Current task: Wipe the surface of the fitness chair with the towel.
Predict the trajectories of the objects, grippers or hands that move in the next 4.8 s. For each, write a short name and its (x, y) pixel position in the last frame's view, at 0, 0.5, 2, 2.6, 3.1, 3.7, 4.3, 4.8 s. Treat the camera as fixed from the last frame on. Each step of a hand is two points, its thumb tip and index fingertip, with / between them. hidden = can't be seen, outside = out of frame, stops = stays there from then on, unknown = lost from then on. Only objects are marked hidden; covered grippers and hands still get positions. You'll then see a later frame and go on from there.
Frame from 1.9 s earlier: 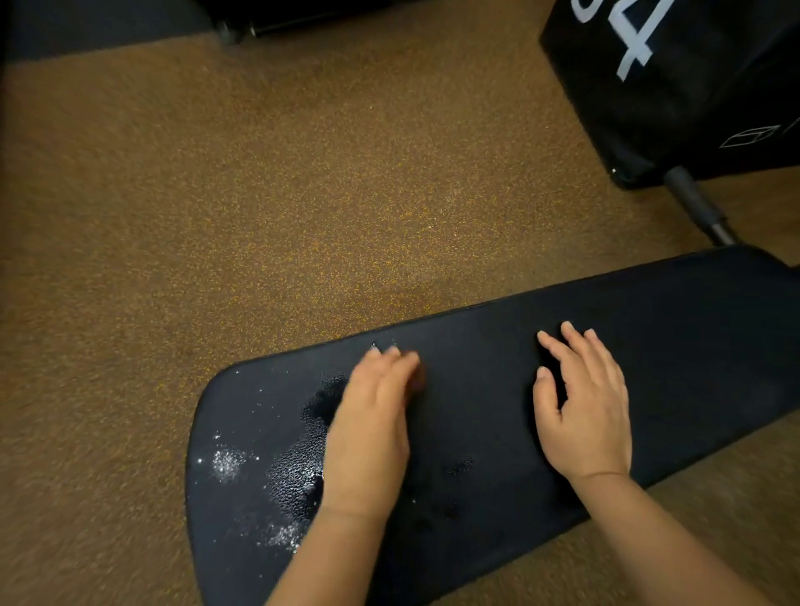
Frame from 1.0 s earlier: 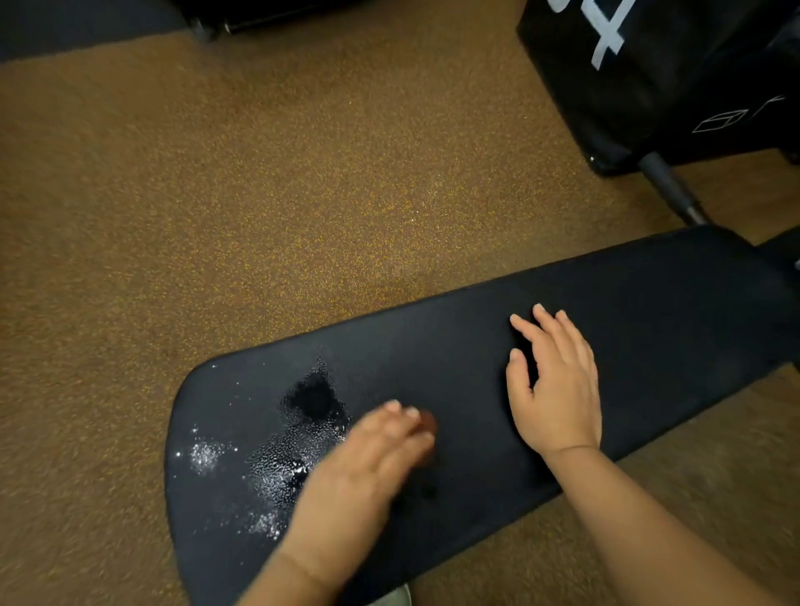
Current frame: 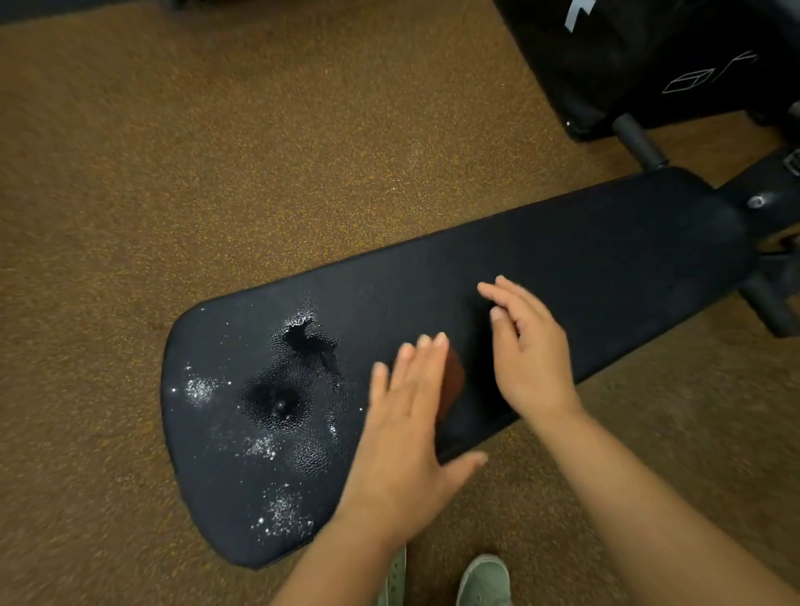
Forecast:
brown towel: (451, 379) (454, 350) (438, 424) (338, 427) (299, 462) (358, 452) (371, 366) (307, 386)
left hand: (484, 451)/(444, 337) (323, 415)/(302, 365) (312, 417)/(305, 368) (260, 409)/(239, 363) (256, 412)/(238, 366) (254, 412)/(239, 366) (254, 413)/(237, 368) (280, 400)/(265, 344)
right hand: (496, 306)/(480, 282) (480, 372)/(475, 337) (482, 436)/(443, 407) (352, 452)/(339, 425) (323, 478)/(296, 456) (388, 463)/(356, 448) (401, 379)/(373, 359) (372, 342)/(350, 316)

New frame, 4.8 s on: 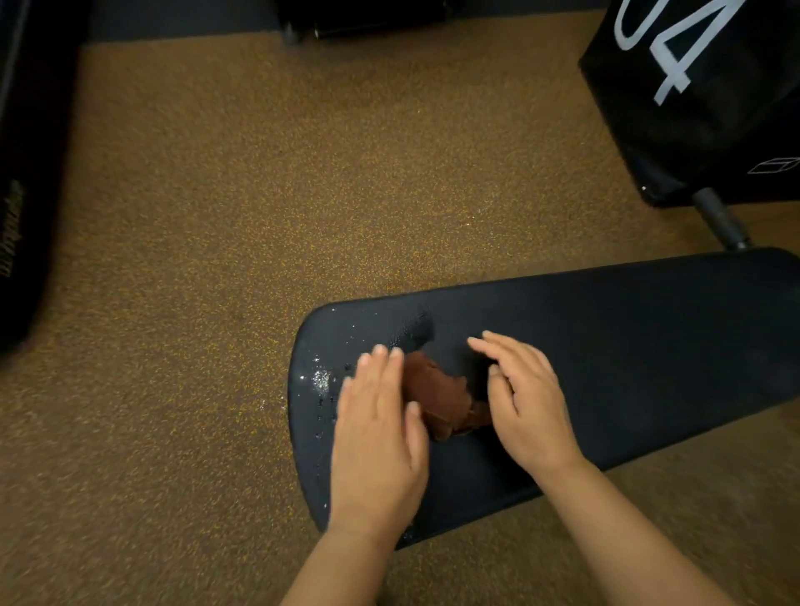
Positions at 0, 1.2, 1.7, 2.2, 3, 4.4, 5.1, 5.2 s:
brown towel: (439, 396) (437, 372) (427, 368) (381, 378) (372, 313) (353, 323) (329, 373) (328, 334)
left hand: (415, 404)/(401, 351) (433, 381)/(442, 366) (437, 393)/(447, 375) (369, 401)/(385, 382) (392, 326)/(400, 309) (412, 468)/(336, 425) (420, 469)/(336, 422) (420, 469)/(337, 422)
right hand: (493, 366)/(472, 339) (488, 375)/(478, 347) (488, 376)/(478, 348) (487, 374)/(477, 347) (487, 373)/(476, 346) (372, 336)/(354, 306) (342, 358)/(324, 358) (344, 326)/(327, 321)

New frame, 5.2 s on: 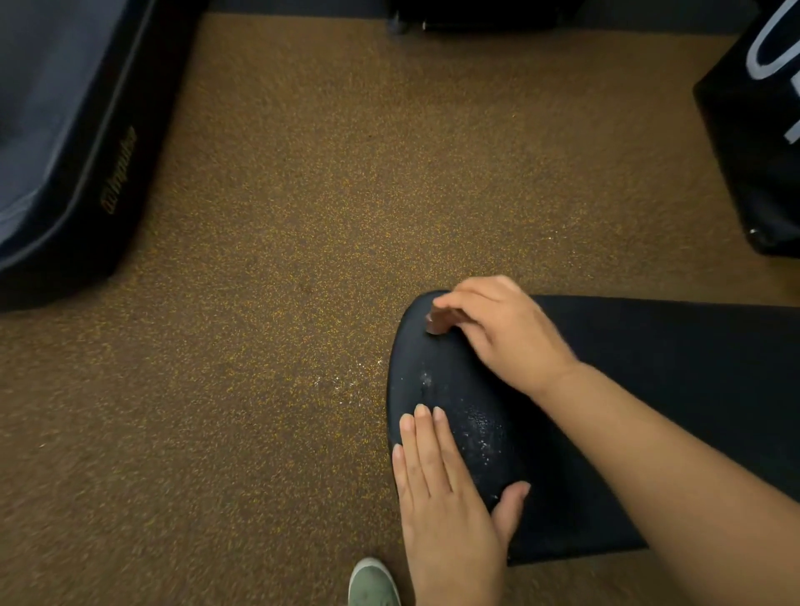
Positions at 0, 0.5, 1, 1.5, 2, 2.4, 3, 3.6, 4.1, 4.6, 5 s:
brown towel: (441, 321) (464, 344) (538, 454) (468, 355) (457, 385) (443, 323) (427, 344) (535, 512) (490, 487) (493, 470) (463, 462)
left hand: (524, 486)/(435, 416) (521, 484)/(431, 419) (547, 492)/(531, 409) (437, 381)/(455, 332) (423, 421)/(446, 366) (414, 339)/(433, 296) (401, 368)/(412, 315) (540, 551)/(555, 468) (450, 395)/(451, 338) (442, 388)/(451, 339) (441, 387)/(451, 340)
right hand: (462, 316)/(441, 307) (488, 346)/(462, 333) (582, 402)/(545, 366) (566, 404)/(544, 370) (567, 405)/(545, 371) (567, 406)/(545, 372) (567, 406)/(544, 372) (565, 412)/(534, 378) (533, 500)/(516, 462) (521, 501)/(503, 461) (481, 486)/(465, 450)

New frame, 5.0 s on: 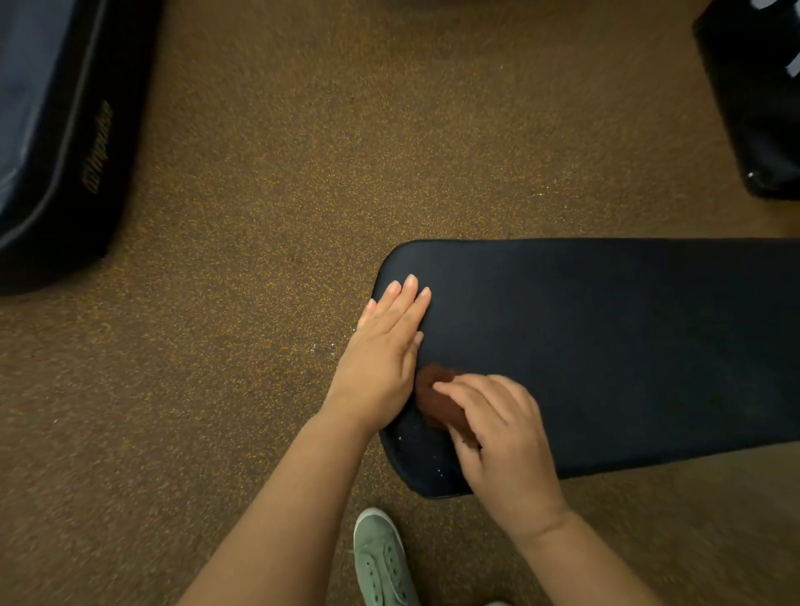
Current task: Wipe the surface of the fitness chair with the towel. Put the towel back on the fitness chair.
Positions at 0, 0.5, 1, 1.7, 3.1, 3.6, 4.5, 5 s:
brown towel: (439, 397) (438, 408) (473, 429) (436, 428) (605, 467) (616, 455) (623, 406) outside
left hand: (417, 330)/(426, 286) (415, 329)/(427, 288) (436, 390)/(447, 352) (410, 451)/(418, 398) (627, 561)/(555, 379) (578, 466)/(559, 351) (638, 335)/(655, 321) outside
right hand: (457, 419)/(442, 387) (466, 424)/(447, 396) (502, 417)/(488, 347) (559, 389)/(542, 357) (647, 478)/(610, 448) (656, 471)/(635, 439) (672, 376)/(680, 331) outside

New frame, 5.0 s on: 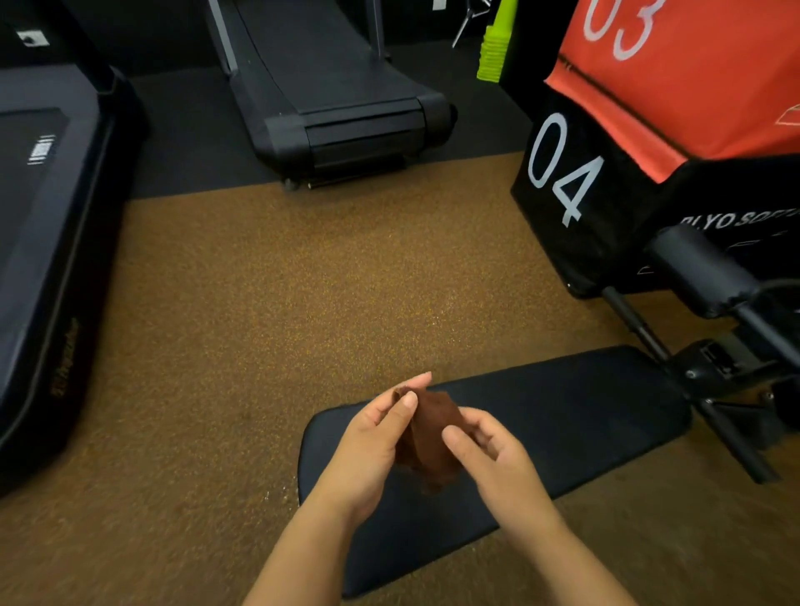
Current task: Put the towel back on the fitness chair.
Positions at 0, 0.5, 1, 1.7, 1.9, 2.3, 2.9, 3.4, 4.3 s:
brown towel: (429, 436) (509, 364) (650, 295) (781, 324) (776, 335) outside outside outside outside
left hand: (417, 399)/(435, 380) (493, 323)/(500, 332) (675, 185)/(617, 251) outside outside outside outside outside outside
right hand: (440, 438)/(438, 420) (543, 351)/(565, 360) (615, 352)/(718, 239) outside/(792, 309) outside/(761, 334) outside outside outside outside

